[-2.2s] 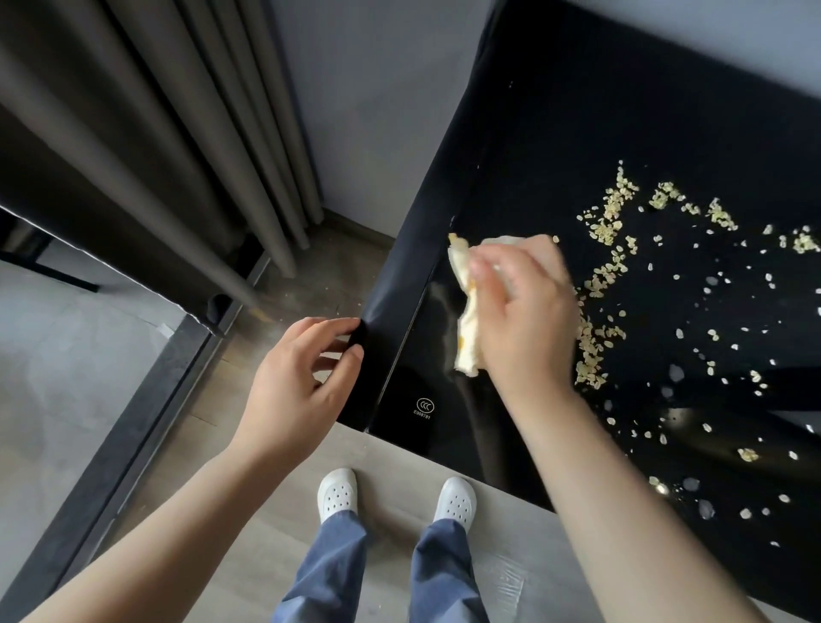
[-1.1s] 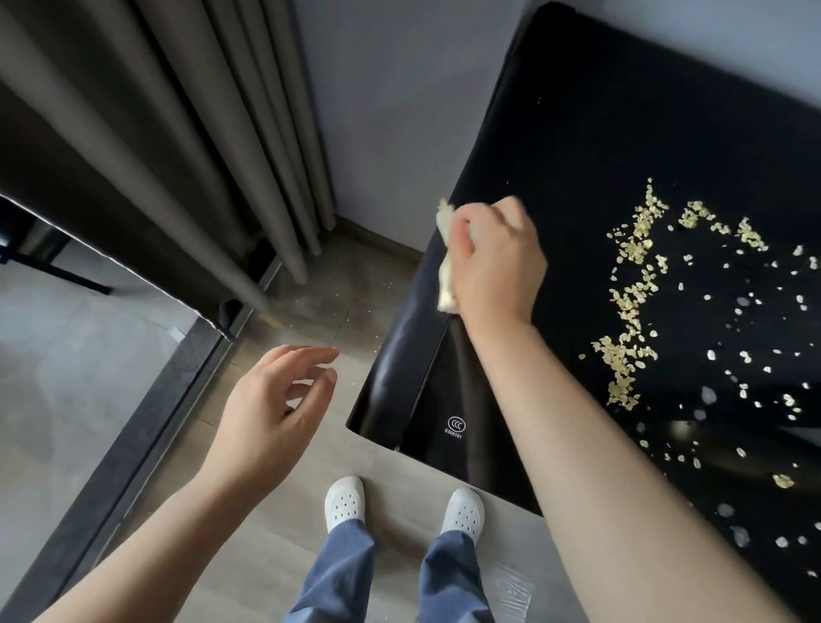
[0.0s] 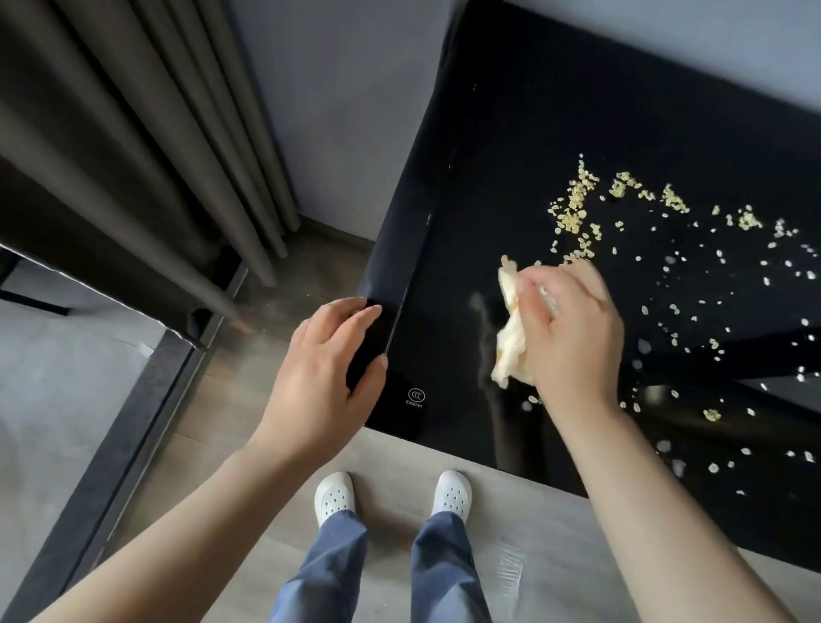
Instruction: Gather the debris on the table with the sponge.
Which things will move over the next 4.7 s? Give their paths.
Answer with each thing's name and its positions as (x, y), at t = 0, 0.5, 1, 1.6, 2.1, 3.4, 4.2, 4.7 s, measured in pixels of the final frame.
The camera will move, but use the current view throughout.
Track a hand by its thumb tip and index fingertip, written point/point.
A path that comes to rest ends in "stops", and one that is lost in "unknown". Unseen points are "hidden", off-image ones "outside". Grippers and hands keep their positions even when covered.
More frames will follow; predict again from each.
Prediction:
white and yellow sponge cloth: (512, 326) (545, 397) (499, 415) (582, 417) (636, 348) (530, 236) (412, 371) (598, 324)
oat flake debris: (616, 244) (629, 267) (659, 281) (700, 288) (691, 262) (704, 257) (704, 271) (681, 247)
left hand: (375, 356)/(372, 313) (406, 369)/(397, 321) (440, 367)/(433, 325) (443, 366)/(434, 322) (444, 366)/(437, 321) (448, 272)/(438, 234) (339, 307)/(340, 270) (377, 279)/(378, 243)
right hand: (529, 286)/(522, 283) (563, 360)/(558, 351) (513, 369)/(506, 365) (607, 377)/(598, 366) (659, 320)/(652, 314) (548, 205)/(542, 213) (430, 323)/(423, 325) (624, 296)/(617, 293)

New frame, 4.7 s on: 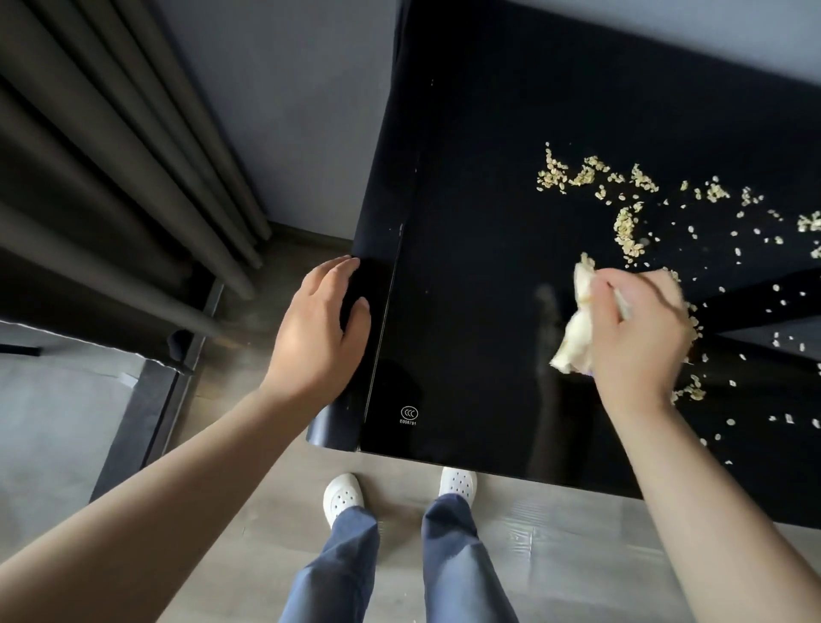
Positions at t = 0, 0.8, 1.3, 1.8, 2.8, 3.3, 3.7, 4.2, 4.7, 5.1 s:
white and yellow sponge cloth: (580, 317) (611, 289) (518, 191) (531, 166) (559, 182) (579, 274) (670, 284) (593, 377) (711, 384) (687, 380)
oat flake debris: (654, 244) (653, 197) (734, 156) (789, 110) (789, 110) outside outside outside outside outside
left hand: (355, 299)/(352, 260) (402, 268)/(396, 230) (439, 198)/(422, 169) (436, 198)/(419, 169) (435, 205)/(419, 173) (435, 204)/(422, 171) (488, 233)/(492, 202) (565, 285)/(566, 259) (585, 303)/(578, 272) (592, 304)/(577, 273)
right hand: (603, 288)/(596, 284) (631, 259)/(627, 253) (532, 150)/(528, 159) (546, 130)/(544, 129) (582, 153)/(585, 153) (612, 241)/(605, 243) (706, 254)/(698, 260) (625, 348)/(617, 346) (748, 354)/(732, 350) (691, 381)/(688, 379)

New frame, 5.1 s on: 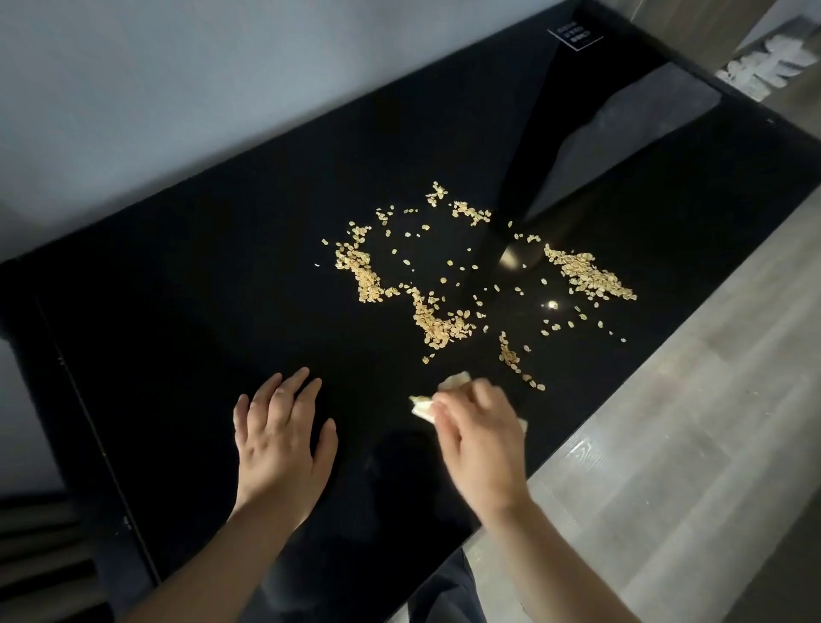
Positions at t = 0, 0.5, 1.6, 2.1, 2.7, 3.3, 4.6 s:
white and yellow sponge cloth: (439, 402) (440, 369) (415, 314) (361, 316) (408, 295) (428, 271) (325, 231)
oat flake debris: (462, 283) (476, 283) (470, 248) (453, 227) (437, 217) (455, 238) (435, 218)
left hand: (329, 421)/(313, 389) (340, 386)/(326, 361) (325, 376)/(317, 351) (323, 376)/(319, 350) (315, 368)/(314, 350) (256, 319)/(242, 300) (254, 319)/(243, 301)
right hand: (440, 403)/(441, 398) (452, 356)/(447, 353) (426, 303)/(423, 309) (370, 301)/(370, 307) (411, 264)/(404, 264) (433, 248)/(431, 243) (325, 208)/(324, 208)

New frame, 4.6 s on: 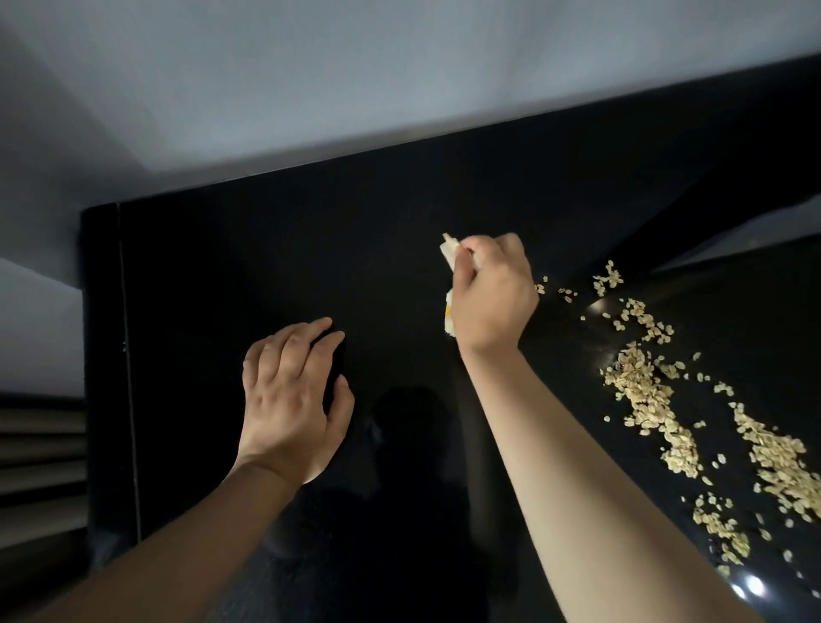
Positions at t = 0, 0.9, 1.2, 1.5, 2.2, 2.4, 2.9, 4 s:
white and yellow sponge cloth: (453, 283) (589, 314) (653, 275) (605, 257) (592, 321) (614, 383) (551, 437) (614, 310)
oat flake debris: (673, 411) (745, 434) (668, 416) (653, 415) (667, 438) (717, 454) (728, 467) (751, 471)
left hand: (340, 376)/(333, 339) (387, 364)/(381, 333) (484, 322)/(469, 296) (481, 322)/(469, 295) (482, 321)/(469, 295) (483, 321)/(468, 294) (475, 320)/(469, 293) (483, 321)/(466, 296)
right hand: (464, 255)/(463, 255) (593, 268)/(586, 264) (649, 235)/(639, 234) (597, 222)/(589, 223) (581, 278)/(573, 281) (595, 338)/(591, 345) (563, 396)/(564, 395) (640, 290)/(642, 285)

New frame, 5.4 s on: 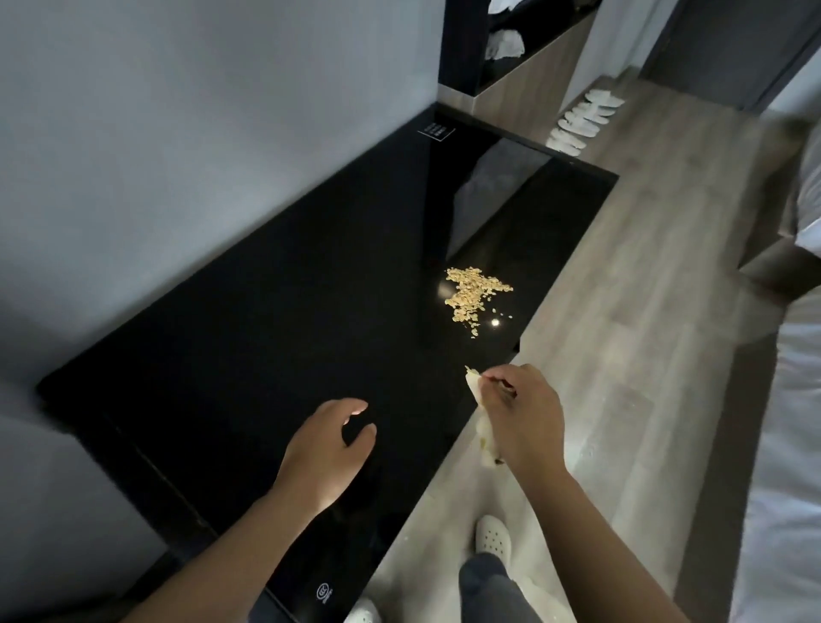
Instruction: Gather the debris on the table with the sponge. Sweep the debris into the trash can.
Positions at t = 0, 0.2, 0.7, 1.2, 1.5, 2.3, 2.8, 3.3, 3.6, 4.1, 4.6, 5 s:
white and yellow sponge cloth: (484, 414) (533, 420) (687, 355) (624, 363) (576, 383) (545, 397) (564, 402) (626, 400) (682, 421) (702, 411) (639, 371) (610, 318)
black square trash can: hidden (509, 328) (509, 328) (509, 328) (509, 328) (495, 327) (509, 343) (558, 380) (596, 398) (609, 428) (586, 402) (576, 371)
left hand: (372, 421)/(366, 394) (427, 417)/(421, 392) (595, 355)/(592, 346) (556, 363)/(550, 363) (517, 362)/(504, 364) (503, 350)/(500, 357) (502, 379)/(503, 375) (539, 423)/(539, 418) (570, 450)/(571, 446) (581, 493)/(586, 492) (574, 468)/(581, 462) (579, 430)/(577, 428)
right hand: (486, 378)/(483, 373) (536, 381)/(531, 381) (683, 323)/(678, 330) (619, 344)/(617, 344) (572, 368)/(570, 368) (542, 382)/(541, 383) (562, 388)/(561, 388) (623, 381)/(621, 380) (675, 399)/(671, 396) (685, 380)/(680, 379) (621, 353)/(618, 351) (589, 306)/(591, 306)

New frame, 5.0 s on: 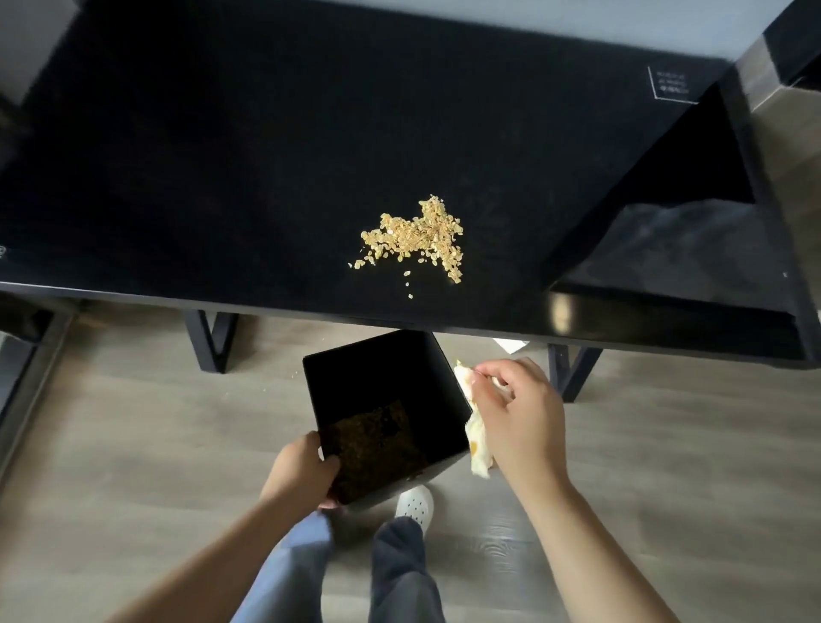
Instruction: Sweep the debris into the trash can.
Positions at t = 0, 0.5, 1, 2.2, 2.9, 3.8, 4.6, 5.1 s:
white and yellow sponge cloth: (475, 419) (480, 274) (461, 249) (452, 202) (417, 260) (388, 318) (367, 251) (344, 331)
oat flake debris: (417, 239) (417, 239) (411, 238) (404, 243) (388, 263) (354, 259) (359, 272) (321, 336)
black square trash can: (387, 416) (404, 376) (400, 364) (381, 360) (369, 360) (355, 364) (340, 357) (326, 359)
left hand: (325, 459)/(330, 458) (338, 409)/(347, 403) (334, 399)/(344, 394) (317, 394)/(331, 386) (308, 398)/(321, 392) (297, 395)/(311, 389) (284, 393)/(296, 391) (275, 392)/(290, 388)
right hand: (476, 378)/(476, 380) (483, 240)/(479, 241) (452, 213)/(451, 218) (452, 172)/(446, 178) (395, 232)/(393, 237) (383, 284)/(379, 286) (350, 221)/(348, 230) (324, 305)/(321, 310)

